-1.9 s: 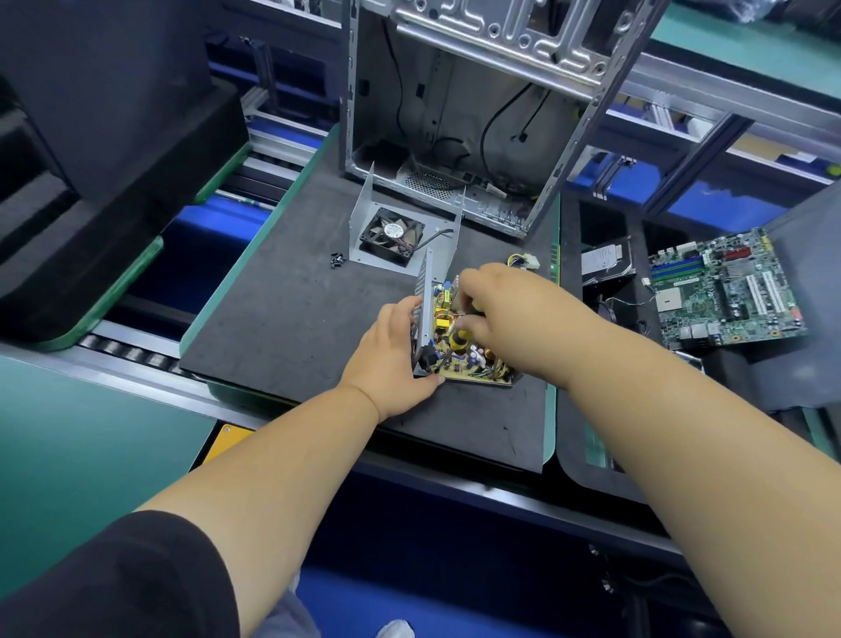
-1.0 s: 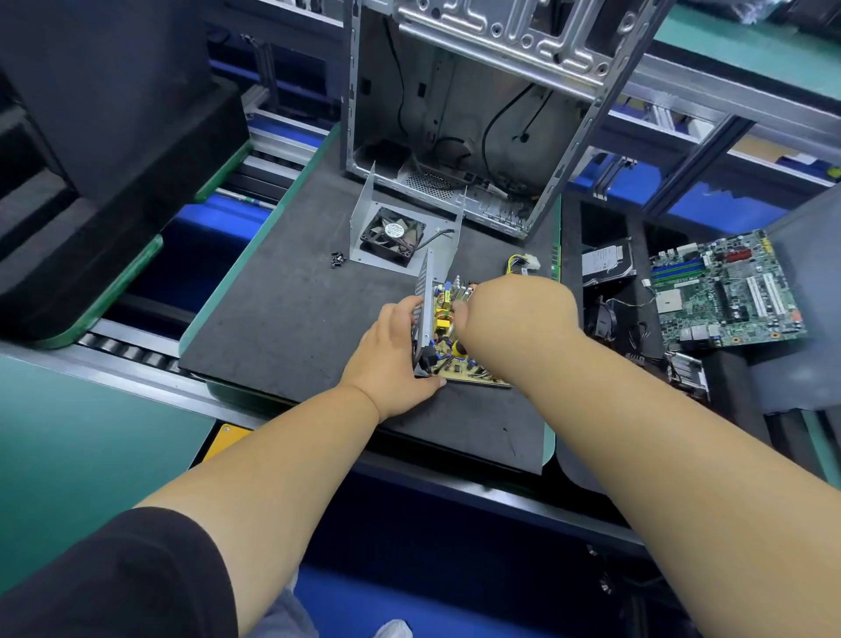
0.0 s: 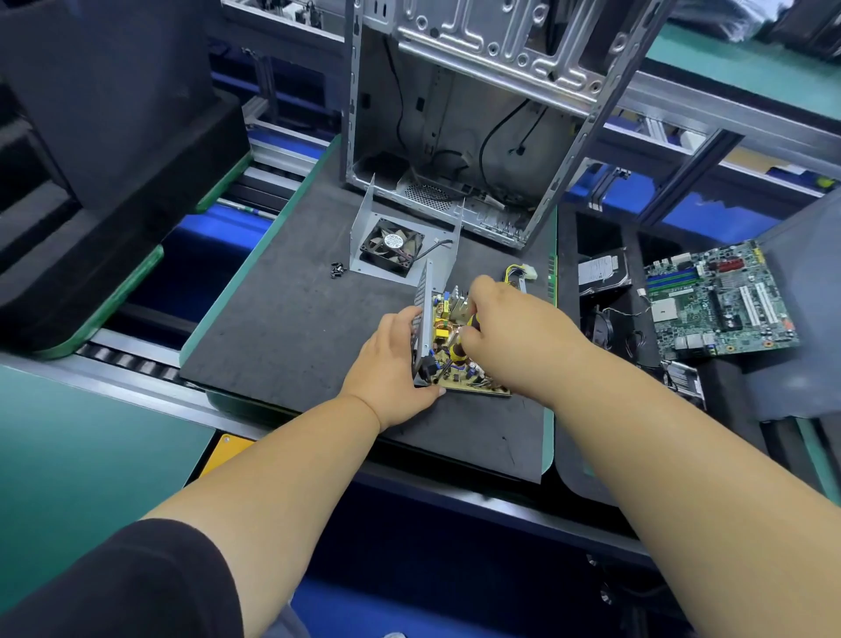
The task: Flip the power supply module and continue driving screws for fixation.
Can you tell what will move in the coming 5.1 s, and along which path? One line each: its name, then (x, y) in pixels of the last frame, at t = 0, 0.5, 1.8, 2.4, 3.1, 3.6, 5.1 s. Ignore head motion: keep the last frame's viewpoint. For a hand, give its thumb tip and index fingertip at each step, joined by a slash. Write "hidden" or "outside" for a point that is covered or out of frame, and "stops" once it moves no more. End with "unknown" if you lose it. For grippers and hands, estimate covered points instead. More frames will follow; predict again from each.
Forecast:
right hand: (463, 317)/(479, 308) (459, 316)/(479, 316) (460, 301)/(499, 342) (442, 319)/(481, 326) (447, 314)/(480, 328) (475, 322)/(487, 317) (454, 323)/(478, 317)

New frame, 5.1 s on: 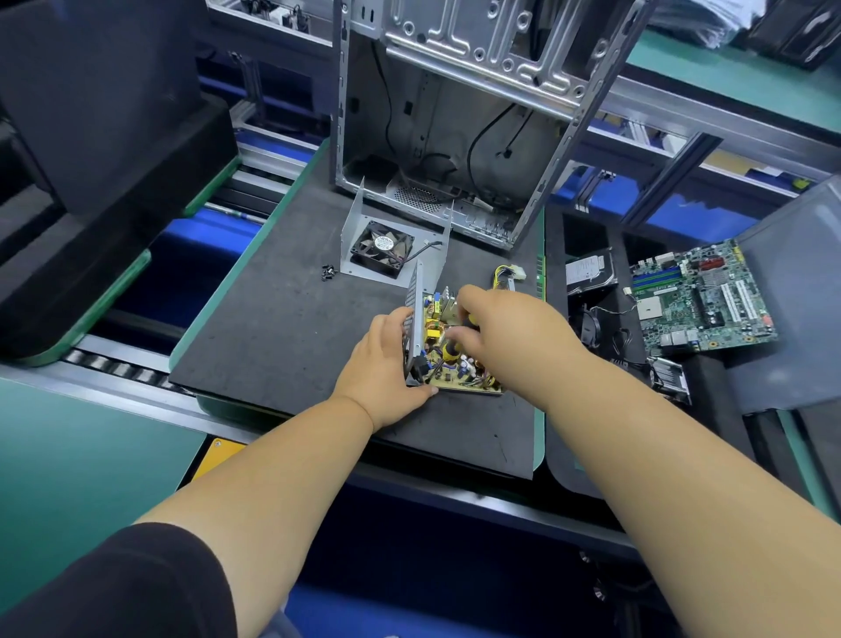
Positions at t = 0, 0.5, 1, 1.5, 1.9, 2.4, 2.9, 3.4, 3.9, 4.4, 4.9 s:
yellow and black screwdriver: (455, 346) (451, 352) (441, 348) (448, 347) (483, 344) (478, 262) (398, 208) (356, 232) (346, 238) (356, 233) (371, 213)
left hand: (435, 391)/(413, 310) (435, 391)/(413, 311) (435, 391)/(413, 311) (436, 393)/(414, 311) (398, 382)/(392, 337) (328, 311)/(339, 297) (302, 248)/(314, 233) (292, 252)/(303, 248) (294, 259)/(306, 252) (329, 288)/(342, 274) (332, 267)/(332, 257)
right hand: (445, 323)/(468, 317) (452, 318)/(473, 326) (430, 322)/(455, 315) (446, 306)/(467, 308) (480, 333)/(495, 332) (481, 260)/(486, 261) (399, 209)/(405, 205) (356, 232)/(360, 226) (347, 237)/(350, 232) (359, 234)/(361, 224) (378, 211)/(378, 205)

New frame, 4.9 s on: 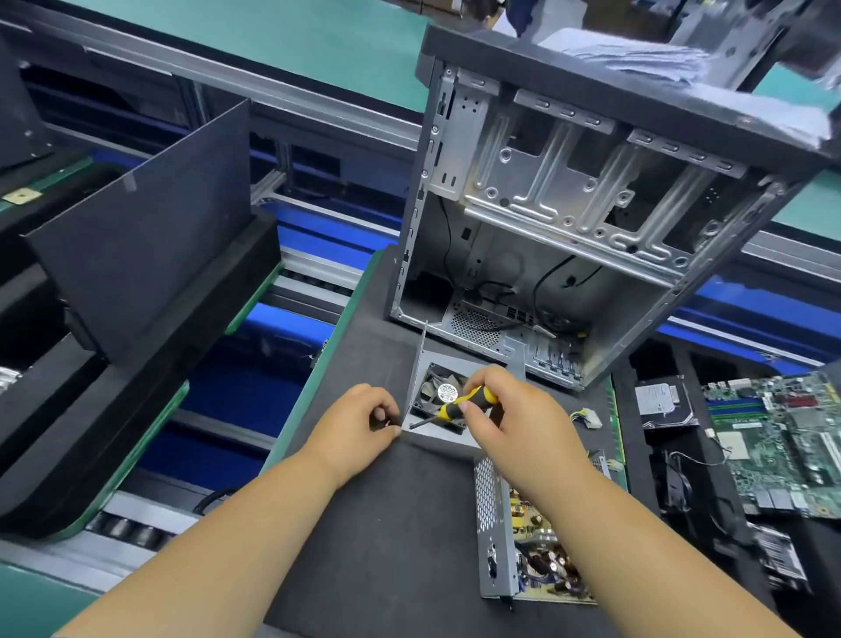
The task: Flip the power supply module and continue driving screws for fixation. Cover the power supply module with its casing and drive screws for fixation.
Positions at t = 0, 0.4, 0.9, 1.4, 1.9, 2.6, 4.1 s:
metal power supply module: (539, 537) (539, 537) (539, 537) (539, 537) (539, 537) (539, 537) (545, 553)
yellow and black screwdriver: (456, 408) (487, 354) (496, 352) (510, 342) (504, 341) (484, 354) (719, 470)
small black screw: hidden (408, 366) (418, 363) (418, 350) (420, 351) (405, 329) (691, 382)
left hand: (394, 429)/(396, 422) (396, 360)/(406, 367) (415, 358)/(415, 359) (409, 358)/(418, 350) (412, 352)/(422, 353) (401, 325)/(406, 333) (503, 534)/(515, 524)
right hand: (464, 404)/(465, 399) (512, 349)/(511, 345) (516, 346)/(516, 340) (540, 335)/(540, 331) (530, 336)/(528, 331) (499, 369)/(509, 360) (713, 514)/(723, 501)

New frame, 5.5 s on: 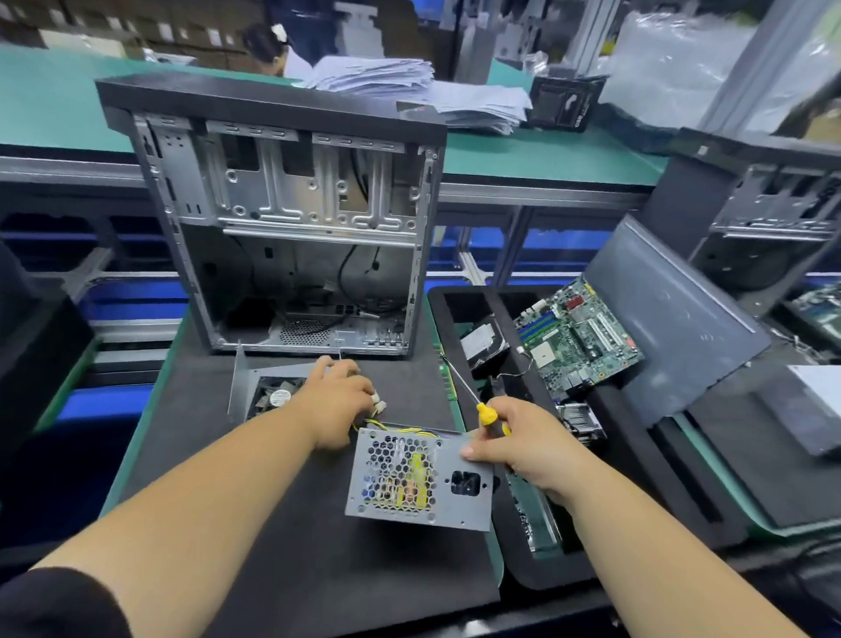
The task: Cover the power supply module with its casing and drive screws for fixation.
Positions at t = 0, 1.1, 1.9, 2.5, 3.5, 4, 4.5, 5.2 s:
metal power supply module: (420, 476) (428, 455) (343, 440) (345, 439) (346, 445) stops
yellow and black screwdriver: (484, 409) (485, 383) (422, 374) (447, 393) (434, 396) (431, 397) (428, 396) (433, 406)
left hand: (348, 422)/(367, 416) (365, 378)/(358, 370) (290, 396)/(303, 391) (340, 393)/(329, 394) (389, 414)/(381, 406) (375, 406)/(384, 406) (374, 404)/(383, 406) (381, 416)/(382, 424)
right hand: (461, 455)/(484, 440) (457, 412)/(480, 407) (385, 401)/(420, 391) (421, 402)/(421, 411) (405, 412)/(410, 414) (406, 413)/(410, 413) (406, 414)/(410, 413) (410, 431)/(419, 424)

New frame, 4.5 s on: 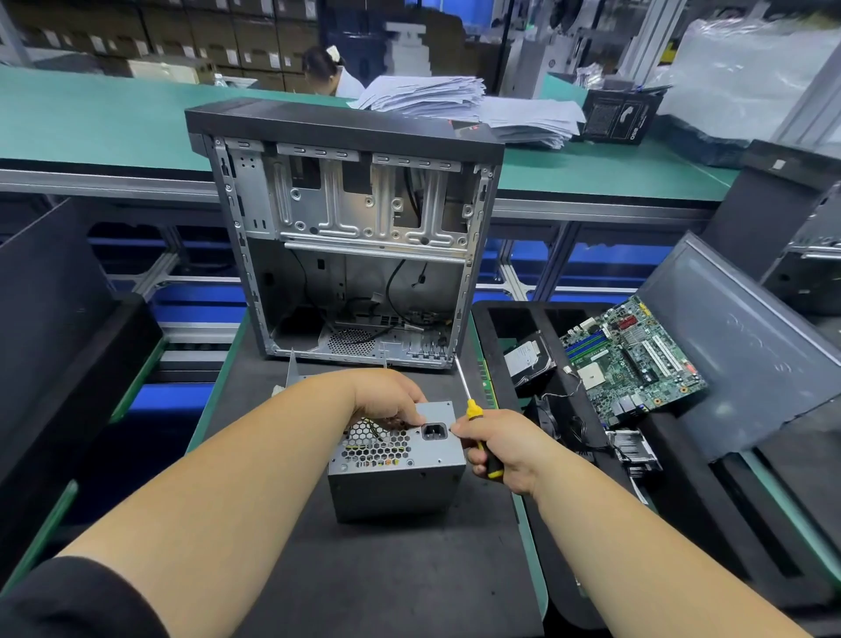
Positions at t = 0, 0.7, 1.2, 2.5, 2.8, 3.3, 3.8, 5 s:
metal power supply module: (397, 459) (399, 465) (399, 473) stops
yellow and black screwdriver: (474, 414) (480, 426) (492, 418) (513, 419) (499, 424) (494, 432) (481, 440) (482, 423)
left hand: (420, 419)/(428, 421) (427, 431)/(427, 440) (432, 440)/(432, 447) (433, 443)/(429, 451) (434, 442)/(428, 451) (433, 441)/(432, 451) stops
right hand: (452, 431)/(455, 430) (455, 449)/(465, 443) (488, 440)/(486, 433) (511, 417)/(523, 411) (496, 424)/(511, 422) (497, 434)/(485, 417) (468, 398)/(497, 404) (485, 401)/(490, 378)

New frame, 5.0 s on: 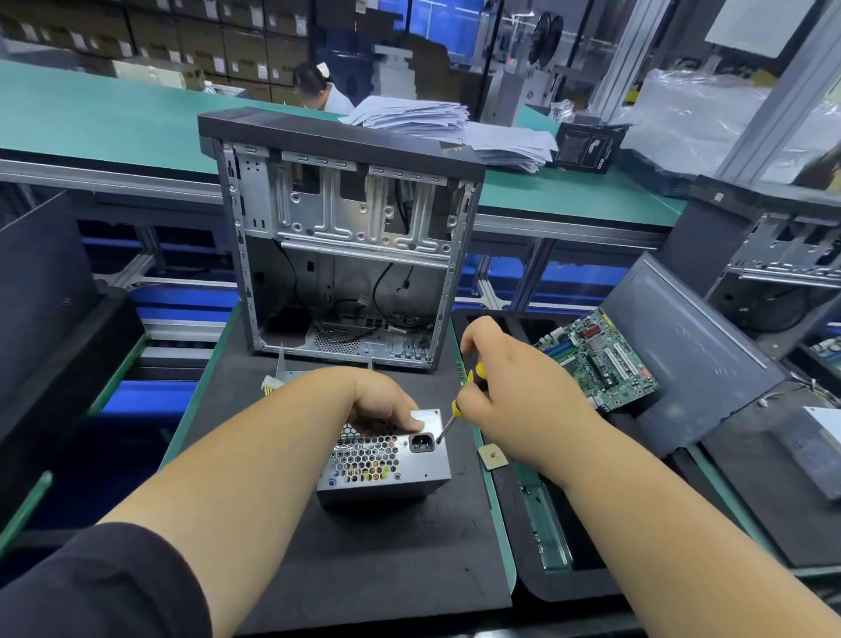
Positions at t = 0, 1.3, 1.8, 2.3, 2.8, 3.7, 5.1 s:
yellow and black screwdriver: (463, 399) (468, 417) (465, 410) (461, 404) (457, 393) (449, 376) (444, 357)
small black screw: (438, 441) (440, 446) (439, 446) (438, 444) (437, 440) (434, 421) (431, 407)
left hand: (417, 427)/(417, 436) (415, 431)/(417, 441) (417, 430)/(414, 439) (416, 429)/(415, 437) (415, 426)/(414, 435) (412, 417)/(412, 428) (410, 410)/(414, 422)
right hand: (466, 379)/(470, 359) (458, 362)/(506, 388) (448, 377)/(489, 380) (448, 379)/(481, 373) (468, 384)/(468, 375) (442, 355)/(456, 356) (445, 346)/(440, 330)

